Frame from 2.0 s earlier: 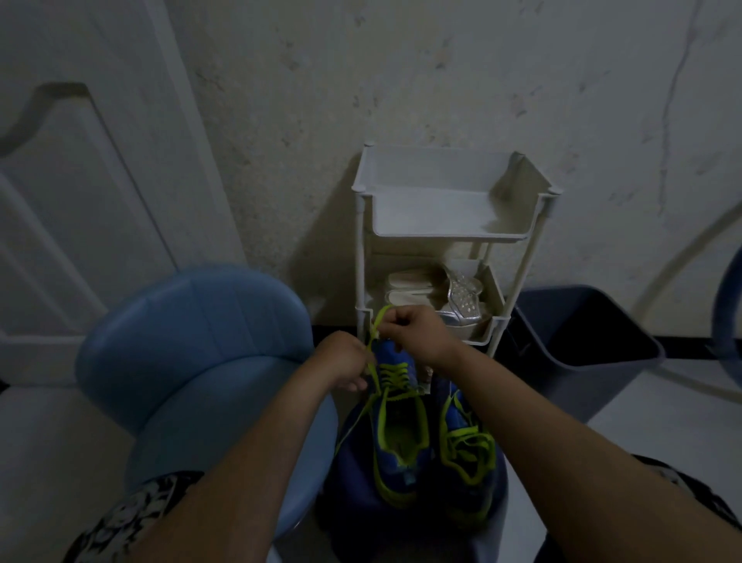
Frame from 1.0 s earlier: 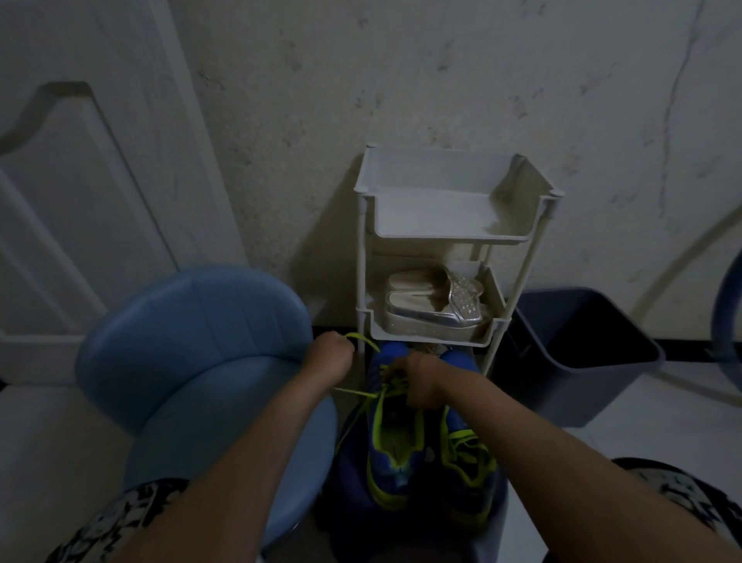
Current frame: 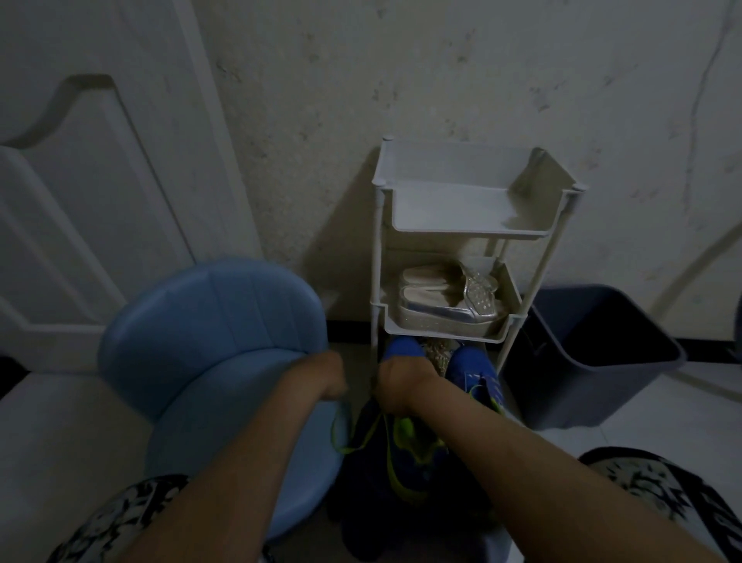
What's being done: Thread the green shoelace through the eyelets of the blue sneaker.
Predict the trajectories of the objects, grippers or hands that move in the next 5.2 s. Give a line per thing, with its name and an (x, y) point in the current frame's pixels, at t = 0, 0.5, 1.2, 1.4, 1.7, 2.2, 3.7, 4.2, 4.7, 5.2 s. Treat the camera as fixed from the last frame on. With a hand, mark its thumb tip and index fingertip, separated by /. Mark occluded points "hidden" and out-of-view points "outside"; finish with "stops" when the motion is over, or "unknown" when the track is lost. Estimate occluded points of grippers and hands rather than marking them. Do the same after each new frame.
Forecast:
green shoelace: (354, 446) (386, 407) (416, 385) (419, 385) (418, 386) (413, 383) (435, 391) (438, 392) (434, 386) (429, 393)
blue sneaker with green lining: (410, 436) (421, 433) (421, 433) (421, 433) (421, 433) (421, 433) (425, 433) stops
left hand: (341, 388)/(329, 382) (381, 388)/(380, 399) (435, 344)/(438, 344) (431, 326)/(435, 338) (430, 326)/(435, 336) (372, 312)/(369, 327) (418, 388)/(409, 401) (422, 395)/(412, 405) (430, 401)/(419, 399) (429, 381)/(427, 374)
right hand: (381, 392)/(390, 382) (377, 336)/(384, 366) (428, 292)/(418, 316) (429, 296)/(428, 322) (436, 323)/(411, 309) (446, 341)/(446, 351) (449, 392)/(448, 394) (447, 400)/(445, 400) (442, 389)/(445, 396) (463, 332)/(455, 342)

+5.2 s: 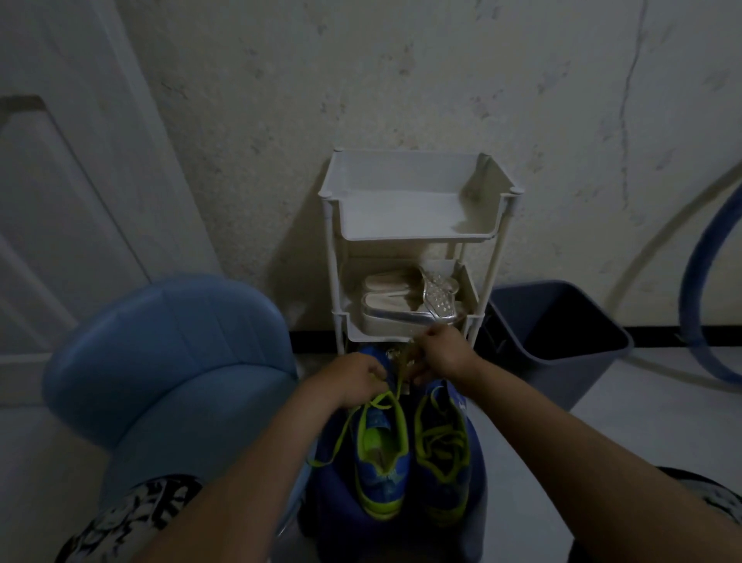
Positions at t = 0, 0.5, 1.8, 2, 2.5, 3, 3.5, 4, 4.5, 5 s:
green shoelace: (441, 441) (441, 441) (441, 441) (441, 441) (443, 439) (442, 332) (434, 310) (430, 382) (476, 314) (512, 445)
left hand: (388, 386)/(387, 380) (392, 328)/(395, 344) (367, 404)/(374, 375) (385, 383)/(400, 371) (431, 427)/(420, 421) (420, 303)/(426, 309) (390, 278)/(394, 283) (419, 323)/(419, 331) (424, 330)/(423, 344) (460, 346)/(460, 359)
right hand: (419, 335)/(413, 346) (407, 365)/(394, 363) (401, 355)/(390, 349) (420, 360)/(410, 363) (455, 401)/(441, 404) (428, 369)/(423, 366) (458, 354)/(456, 369) (446, 423)/(456, 412) (492, 307)/(490, 315) (455, 350)/(448, 322)

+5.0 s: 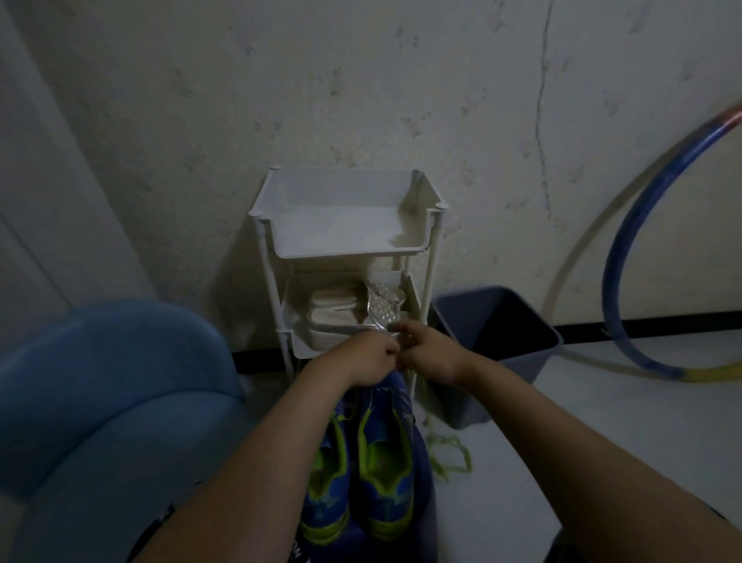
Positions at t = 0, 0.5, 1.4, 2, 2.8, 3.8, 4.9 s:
green shoelace: (446, 450) (456, 414) (437, 425) (446, 442) (445, 450) (442, 449) (442, 443)
left hand: (398, 357)/(398, 370) (374, 349)/(369, 363) (380, 352)/(383, 360) (383, 405)/(374, 377) (388, 402)/(388, 400) (385, 406)/(383, 414) (370, 397)/(373, 395)
right hand: (393, 361)/(388, 334) (414, 362)/(413, 365) (387, 353)/(390, 366) (405, 390)/(410, 398) (405, 399)/(411, 403) (398, 393)/(408, 394) (388, 405)/(390, 393)

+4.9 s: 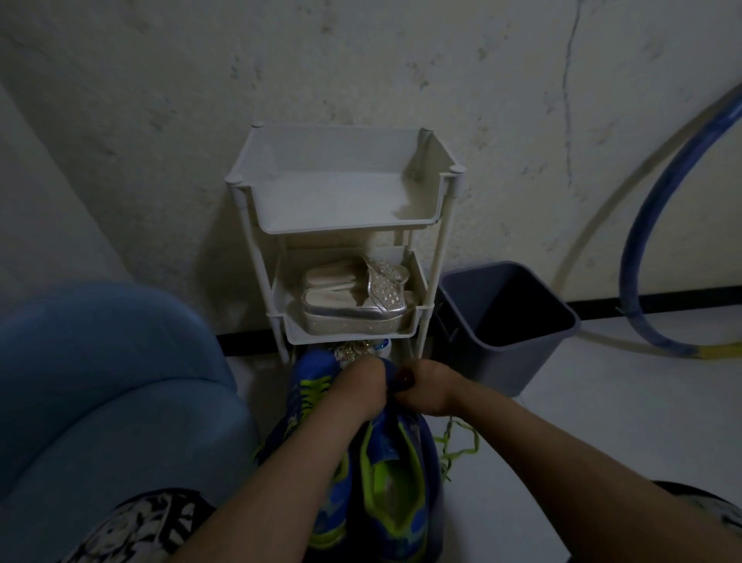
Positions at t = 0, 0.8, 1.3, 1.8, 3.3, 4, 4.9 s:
green shoelace: (452, 436) (371, 375) (344, 377) (385, 390) (444, 461) (377, 388) (404, 393)
left hand: (373, 388)/(376, 385) (323, 320)/(340, 323) (267, 265)/(273, 272) (353, 302)/(354, 303) (357, 404)/(349, 406) (341, 395)/(342, 401) (355, 379)/(362, 372)
right hand: (393, 397)/(394, 383) (385, 410)/(377, 374) (383, 404)/(375, 373) (365, 312)/(351, 312) (373, 390)/(379, 391) (366, 398)/(368, 401) (351, 350)/(358, 358)

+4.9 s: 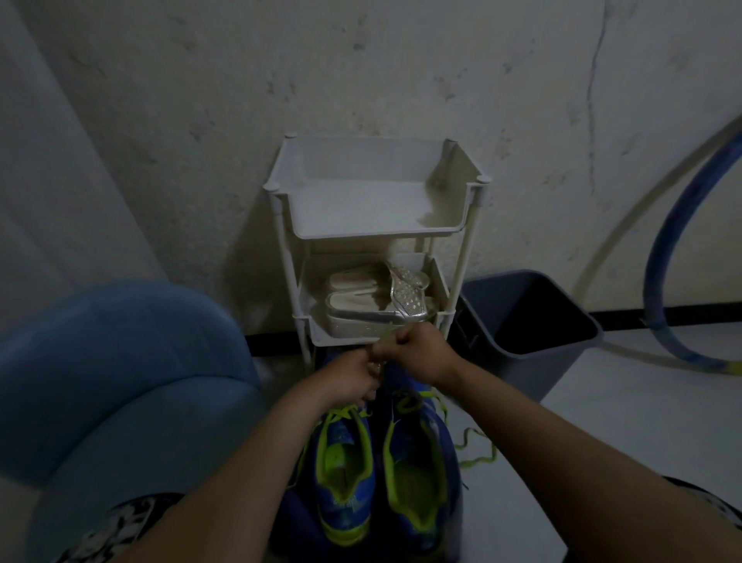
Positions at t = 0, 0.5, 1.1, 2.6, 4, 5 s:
green shoelace: (427, 396) (388, 391) (371, 391) (409, 401) (461, 332) (394, 396)
blue sneaker with green lining: (415, 460) (412, 459) (412, 459) (440, 499) (440, 499) (412, 454)
left hand: (378, 381)/(385, 374) (346, 317)/(353, 329) (333, 362)/(327, 363) (375, 246)/(385, 263) (381, 181)/(396, 220) (371, 378)/(370, 378)
right hand: (376, 352)/(382, 360) (413, 380)/(388, 380) (398, 407)/(383, 383) (422, 301)/(415, 298) (412, 178)/(399, 189) (403, 409)/(401, 388)

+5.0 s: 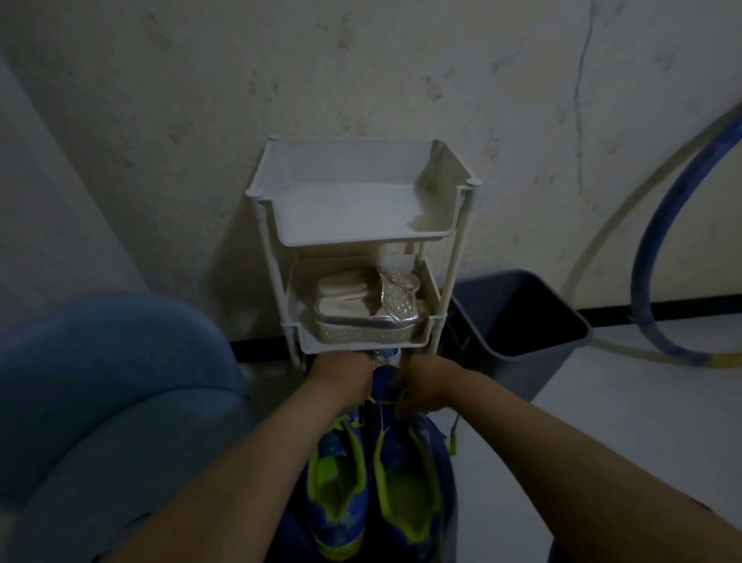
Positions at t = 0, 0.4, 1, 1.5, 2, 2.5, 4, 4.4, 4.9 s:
green shoelace: (386, 403) (373, 399) (397, 402) (397, 369) (402, 401) (422, 405) (413, 400) (445, 420) (445, 432)
left hand: (362, 385)/(361, 385) (313, 350)/(312, 344) (400, 353)/(406, 337) (376, 355)/(369, 372) (382, 358)/(381, 370) (385, 411)/(386, 384) (384, 368)/(386, 380) (395, 415)/(371, 415) (377, 416)/(368, 405)
right hand: (395, 416)/(394, 394) (399, 404)/(396, 392) (412, 338)/(386, 332) (421, 364)/(413, 362) (389, 361)/(392, 371) (409, 389)/(412, 386) (381, 364)/(394, 376) (397, 384)/(405, 394) (387, 396)/(397, 394)

